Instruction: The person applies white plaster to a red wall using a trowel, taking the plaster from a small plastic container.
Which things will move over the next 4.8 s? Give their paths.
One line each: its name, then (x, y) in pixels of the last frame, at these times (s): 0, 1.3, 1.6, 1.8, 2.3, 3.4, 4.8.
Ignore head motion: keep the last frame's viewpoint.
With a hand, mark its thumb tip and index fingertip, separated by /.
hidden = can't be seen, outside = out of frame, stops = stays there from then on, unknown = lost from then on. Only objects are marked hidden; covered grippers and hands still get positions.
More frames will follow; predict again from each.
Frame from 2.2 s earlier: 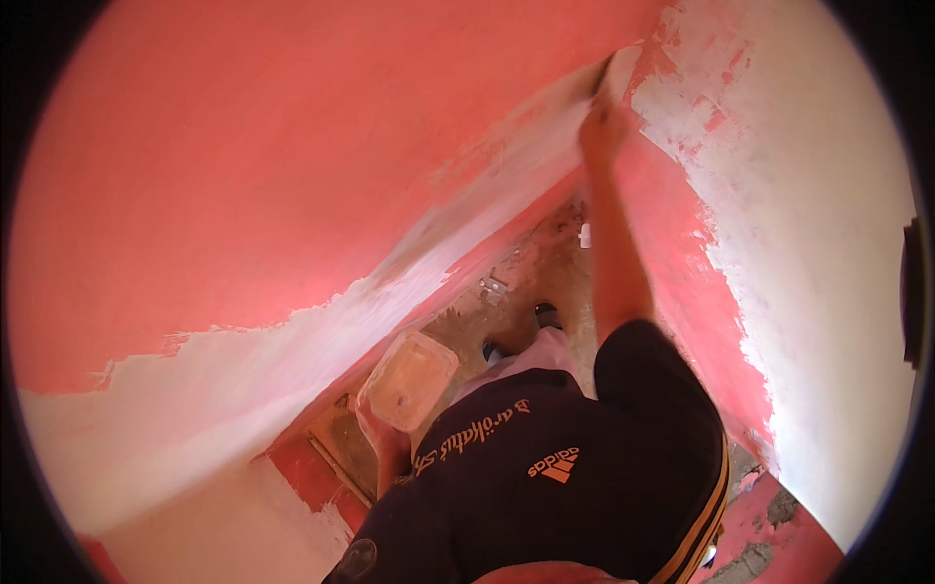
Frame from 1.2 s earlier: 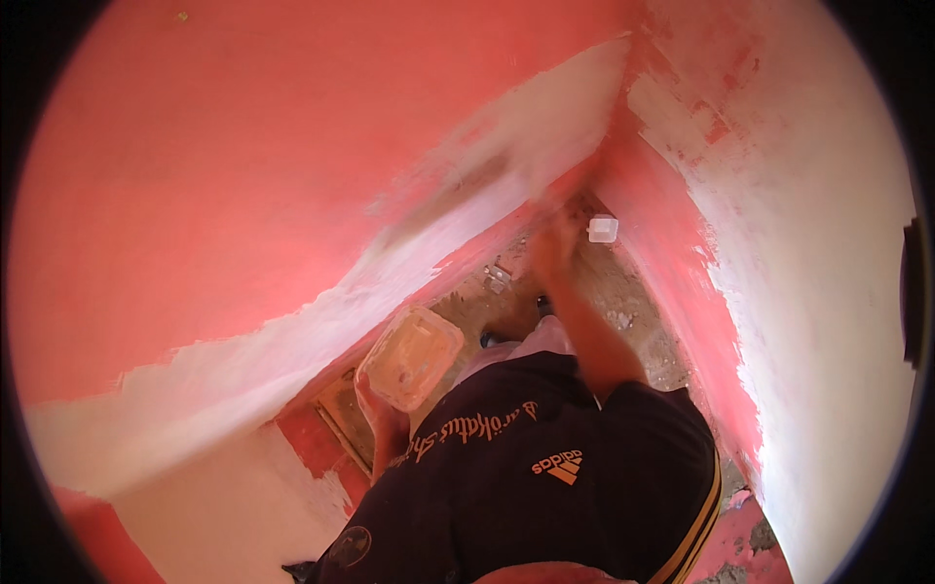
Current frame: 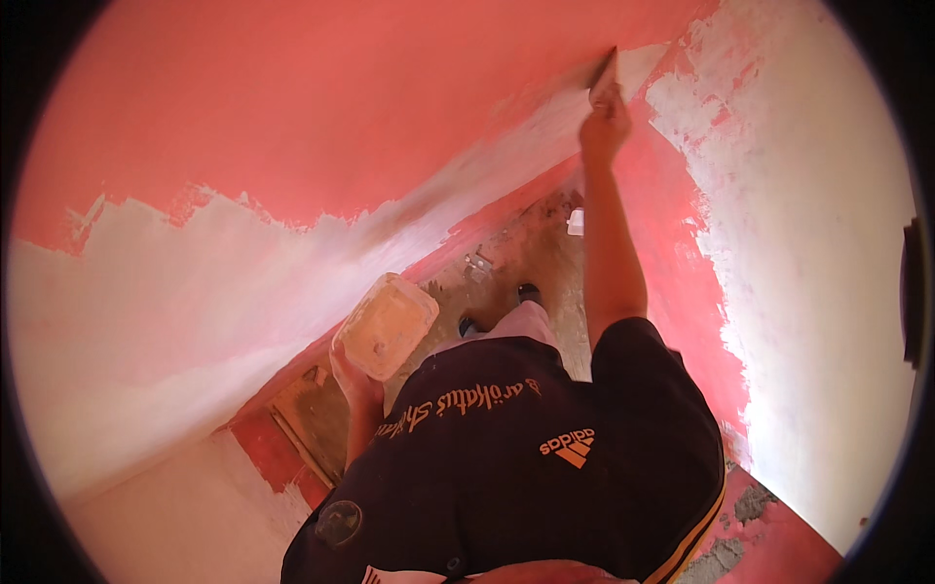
clear plastic plaster container: (387, 327) (381, 336) (419, 296) (437, 278) (446, 287) (380, 327) (349, 363)
flat plastering trowel: (605, 79) (646, 71) (510, 155) (651, 99) (491, 171) (379, 320) (324, 353)
left hand: (339, 340)/(351, 323) (339, 346)/(351, 331) (374, 304)/(383, 292) (396, 287)/(399, 274) (403, 303)/(411, 285) (326, 331)/(338, 314) (294, 341)/(314, 339)
right hand: (596, 104)/(590, 102) (649, 83)/(642, 78) (544, 182)/(539, 166) (646, 120)/(639, 117) (536, 189)/(526, 166) (415, 311)/(400, 294) (355, 355)/(326, 360)

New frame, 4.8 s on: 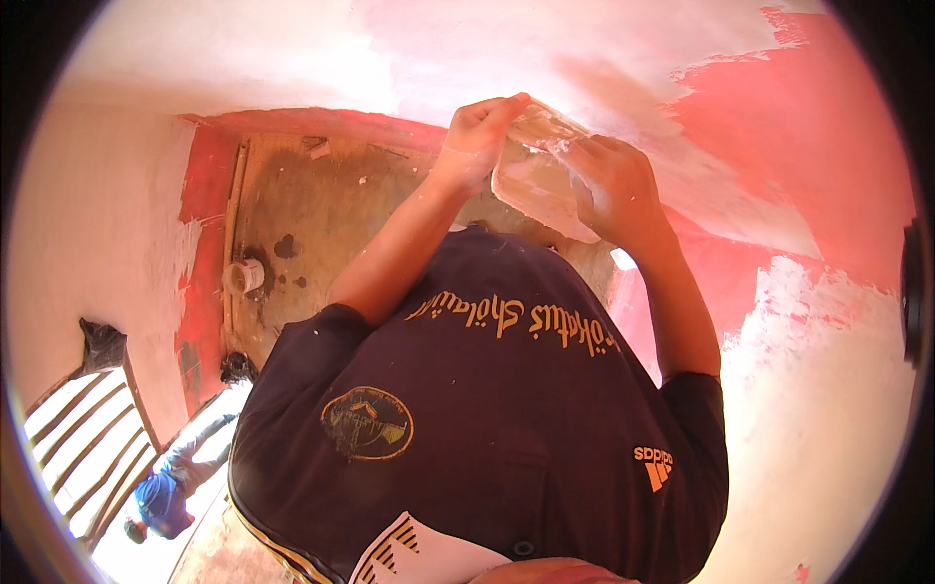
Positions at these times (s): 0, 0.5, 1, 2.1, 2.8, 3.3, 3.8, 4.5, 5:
clear plastic plaster container: (544, 172) (555, 176) (593, 197) (658, 275) (646, 255) (635, 240) (573, 225) (469, 156) (449, 149)
flat plastering trowel: (552, 142) (578, 157) (608, 172) (676, 283) (659, 282) (675, 281) (733, 233) (726, 185) (685, 159)
left hand: (521, 97)/(531, 118) (523, 105)/(538, 122) (568, 119)/(584, 139) (659, 206)/(655, 229) (629, 189)/(632, 206) (625, 197)/(615, 205) (533, 197)/(546, 193) (430, 127)/(451, 127) (407, 115)/(428, 118)
right hand: (578, 178)/(552, 149) (605, 171)/(590, 143) (633, 189)/(614, 163) (683, 292)/(681, 268) (668, 294)/(670, 264) (692, 278)/(690, 254) (739, 250)/(743, 239) (710, 204)/(712, 194) (697, 193)/(694, 184)

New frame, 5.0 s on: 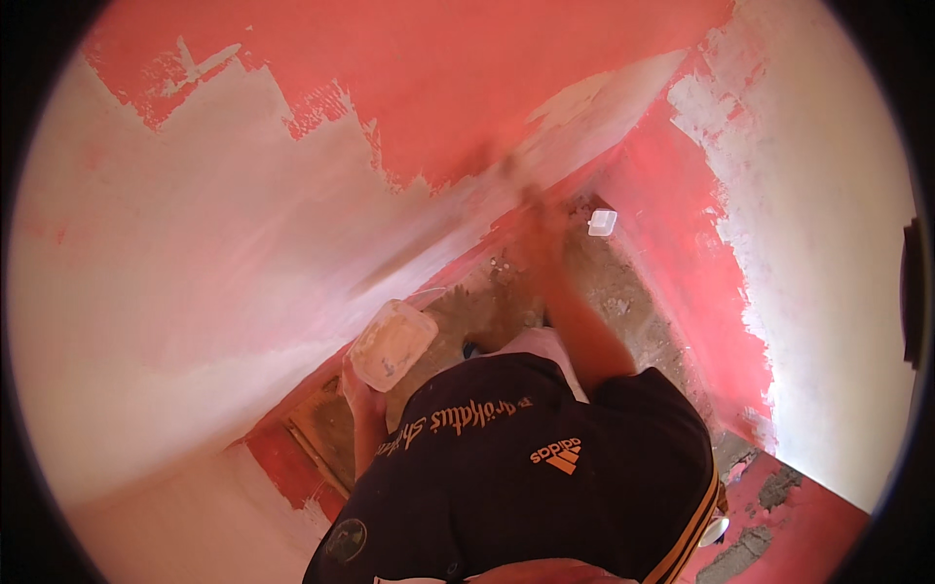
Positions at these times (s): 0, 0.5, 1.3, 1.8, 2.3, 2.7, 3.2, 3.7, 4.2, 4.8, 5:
clear plastic plaster container: (392, 345) (395, 345) (435, 330) (449, 325) (426, 350) (391, 375) (390, 379) (408, 376) (446, 347) (473, 310) (472, 308)
flat plastering trowel: (511, 169) (495, 187) (648, 83) (646, 84) (649, 90) (541, 159) (501, 202) (462, 214) (607, 98) (656, 74) (522, 150)
left hand: (346, 356)/(360, 341) (356, 352)/(367, 339) (389, 340)/(397, 326) (405, 340)/(415, 325) (380, 367)/(393, 350) (348, 389)/(360, 373) (345, 390)/(360, 376) (367, 384)/(379, 369) (412, 358)/(418, 346) (436, 323)/(440, 310) (437, 322)/(444, 309)
right hand: (546, 178)/(539, 173) (531, 190)/(522, 186) (645, 95)/(632, 100) (640, 102)/(628, 104) (642, 102)/(628, 106) (564, 176)/(557, 175) (524, 204)/(516, 200) (489, 227)/(487, 210) (602, 123)/(598, 120) (645, 95)/(638, 93) (552, 172)/(541, 156)

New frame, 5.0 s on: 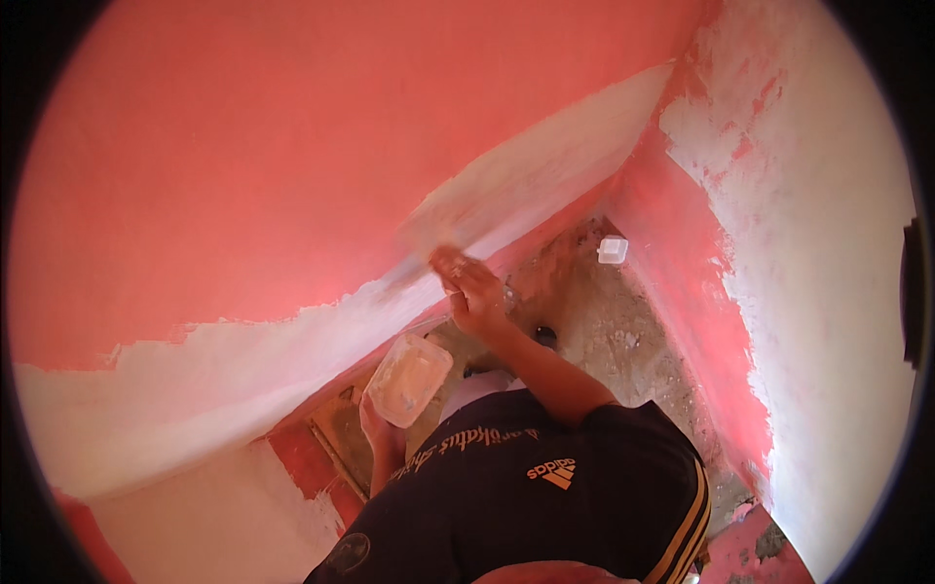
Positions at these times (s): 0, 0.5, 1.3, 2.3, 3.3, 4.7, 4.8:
clear plastic plaster container: (408, 380) (386, 396) (418, 384) (371, 405) (340, 401) stops
flat plastering trowel: (434, 241) (615, 119) (509, 191) (392, 265) (353, 307) (444, 221) (377, 295)
left hand: (370, 393)/(384, 377) (354, 405)/(367, 393) (381, 395)/(392, 384) (341, 422)/(351, 407) (311, 416)/(320, 400) stops
right hand: (468, 262)/(458, 242) (603, 157)/(597, 156) (510, 223)/(511, 201) (402, 303)/(405, 279) (372, 328)/(375, 305) (439, 256)/(441, 246) (394, 313)/(394, 300)

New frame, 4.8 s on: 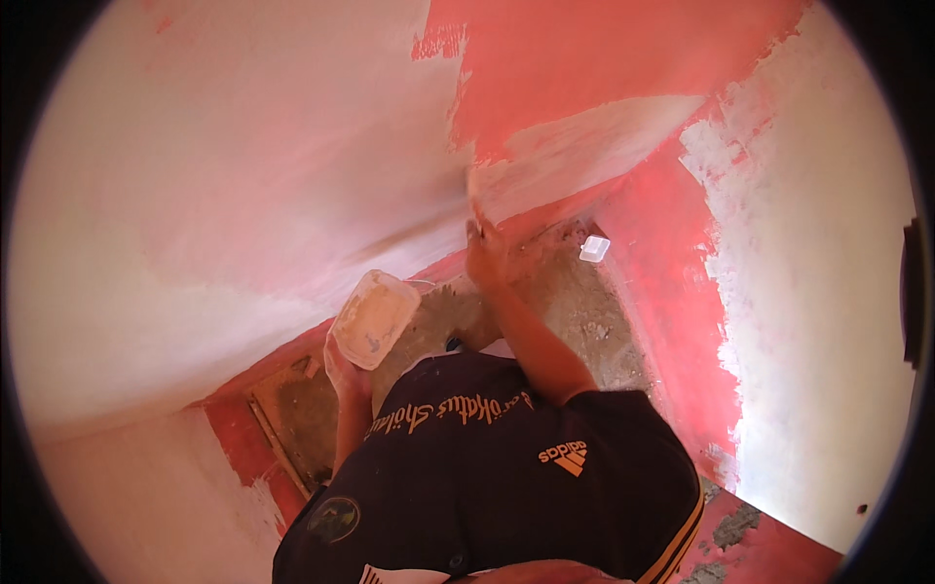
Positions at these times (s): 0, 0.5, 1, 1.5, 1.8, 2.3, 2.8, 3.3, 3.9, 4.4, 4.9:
clear plastic plaster container: (374, 318) (378, 324) (378, 324) (383, 325) (390, 326) (417, 313) (468, 314) (443, 317) (466, 278) (567, 225) (646, 215)
flat plastering trowel: (473, 190) (495, 176) (471, 190) (499, 204) (532, 153) (601, 125) (618, 141) (613, 168) (600, 229) (676, 193) (672, 205)
left hand: (335, 329)/(345, 312) (330, 335)/(344, 321) (333, 334)/(346, 317) (343, 336)/(351, 323) (348, 338)/(360, 326) (378, 334)/(378, 323) (431, 329)/(433, 321) (408, 329)/(417, 315) (412, 260)/(434, 250) (523, 212)/(537, 197) (619, 197)/(611, 186)
right hand: (490, 208)/(485, 201) (496, 206)/(504, 186) (491, 213)/(488, 203) (513, 219)/(518, 210) (527, 177)/(534, 161) (585, 155)/(585, 145) (603, 159)/(606, 142) (596, 183)/(599, 166) (614, 240)/(614, 230) (694, 203)/(692, 192) (694, 207)/(685, 201)

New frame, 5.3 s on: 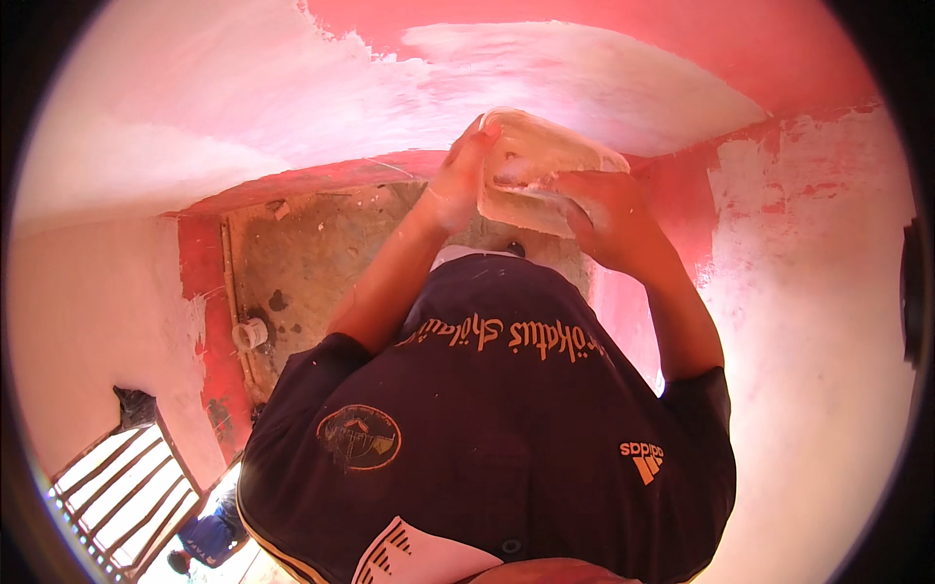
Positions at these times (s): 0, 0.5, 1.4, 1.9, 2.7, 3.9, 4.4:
clear plastic plaster container: (544, 172) (434, 190) (409, 209) (447, 198) (505, 169) (346, 189) (347, 196)
flat plastering trowel: (532, 184) (441, 186) (413, 205) (444, 193) (515, 169) (530, 68) (596, 104)
left hand: (492, 123)/(524, 119) (399, 146)/(429, 139) (369, 160)/(397, 159) (402, 148)/(432, 157) (455, 125)/(476, 132) (308, 168)/(336, 170) (306, 180)/(333, 183)
right hand: (567, 200)/(548, 177) (444, 196)/(448, 174) (406, 211)/(417, 202) (437, 195)/(439, 184) (505, 157)/(513, 156) (507, 88)/(529, 78) (564, 112)/(572, 103)

